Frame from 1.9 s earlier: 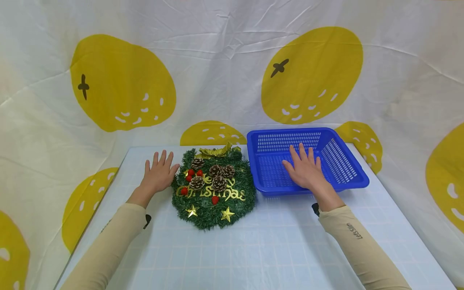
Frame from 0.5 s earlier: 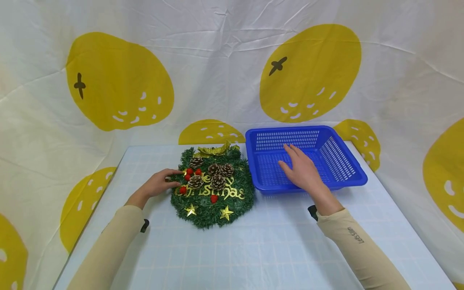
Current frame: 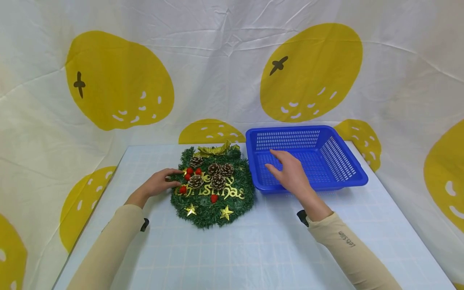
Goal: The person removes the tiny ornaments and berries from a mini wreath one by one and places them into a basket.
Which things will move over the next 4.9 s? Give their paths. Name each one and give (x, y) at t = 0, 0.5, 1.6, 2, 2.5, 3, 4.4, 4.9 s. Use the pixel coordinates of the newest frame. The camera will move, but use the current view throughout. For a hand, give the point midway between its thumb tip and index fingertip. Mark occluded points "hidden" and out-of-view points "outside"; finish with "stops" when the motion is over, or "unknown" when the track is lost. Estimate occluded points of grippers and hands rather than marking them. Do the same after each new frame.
brown white-tipped pine cone: (218, 182) (218, 182) (218, 182) (218, 182) (218, 181) (219, 181) (219, 173) (229, 165)
right hand: (268, 159) (243, 168) (222, 183) (219, 183) (216, 182) (216, 182) (218, 174) (227, 165)

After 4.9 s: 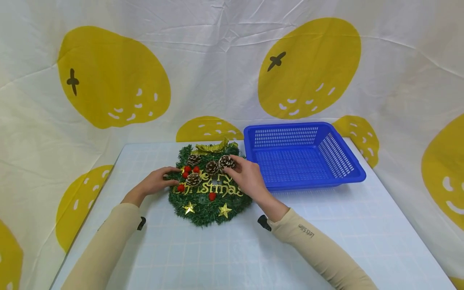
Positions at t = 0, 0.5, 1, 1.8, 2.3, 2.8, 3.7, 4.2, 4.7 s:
brown white-tipped pine cone: (227, 163) (243, 152) (253, 151) (261, 154) (261, 160) (262, 164) (266, 163) stops
right hand: (225, 163) (242, 152) (252, 151) (260, 154) (259, 162) (260, 163) (247, 153) (230, 156) (218, 160)

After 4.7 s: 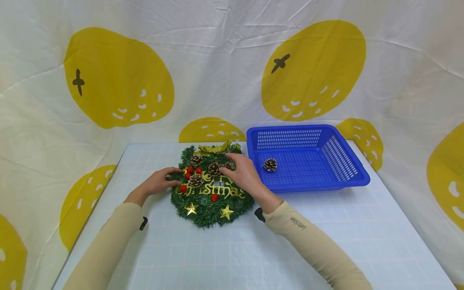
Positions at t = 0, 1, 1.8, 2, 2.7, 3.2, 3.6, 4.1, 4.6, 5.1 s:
brown white-tipped pine cone: (215, 168) (215, 168) (215, 168) (214, 169) (214, 168) (213, 167) (215, 162) (223, 151) (235, 143) (246, 139)
right hand: (221, 161) (213, 165) (211, 168) (210, 169) (210, 169) (210, 167) (209, 161) (216, 150) (229, 140) (240, 136)

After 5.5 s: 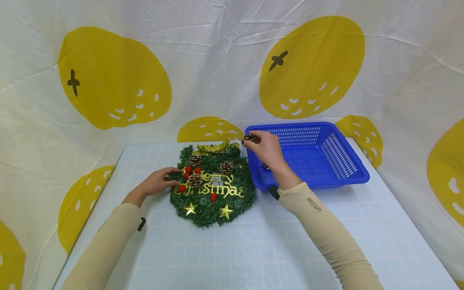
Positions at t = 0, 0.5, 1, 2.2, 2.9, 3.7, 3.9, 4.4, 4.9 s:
brown white-tipped pine cone: (252, 139) (257, 144) (260, 147) (263, 152) hidden hidden hidden (276, 157) (276, 157)
right hand: (245, 137) (251, 142) (255, 146) (258, 153) (258, 156) (253, 151) (250, 150) (240, 150) (227, 153)

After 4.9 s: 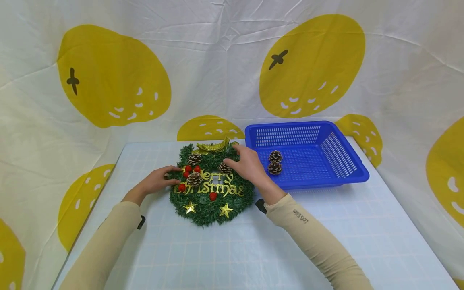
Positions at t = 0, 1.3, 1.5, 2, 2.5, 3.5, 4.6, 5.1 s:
brown white-tipped pine cone: (225, 167) (224, 166) (224, 166) (225, 166) (225, 165) (224, 164) (221, 159) (224, 150)
right hand: (227, 152) (221, 162) unknown

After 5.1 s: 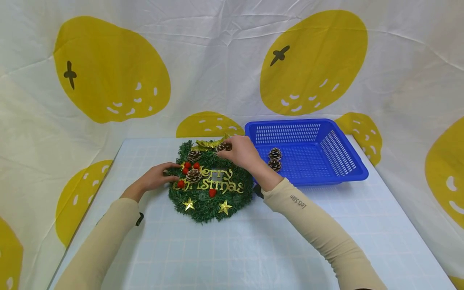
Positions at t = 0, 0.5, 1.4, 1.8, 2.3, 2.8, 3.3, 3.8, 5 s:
brown white-tipped pine cone: (224, 147) (239, 133) (256, 129) (257, 133) (257, 140) (258, 145) (263, 157) stops
right hand: (217, 150) (234, 138) (253, 135) (255, 137) (256, 146) (259, 148) (257, 144) (250, 142) (217, 163)

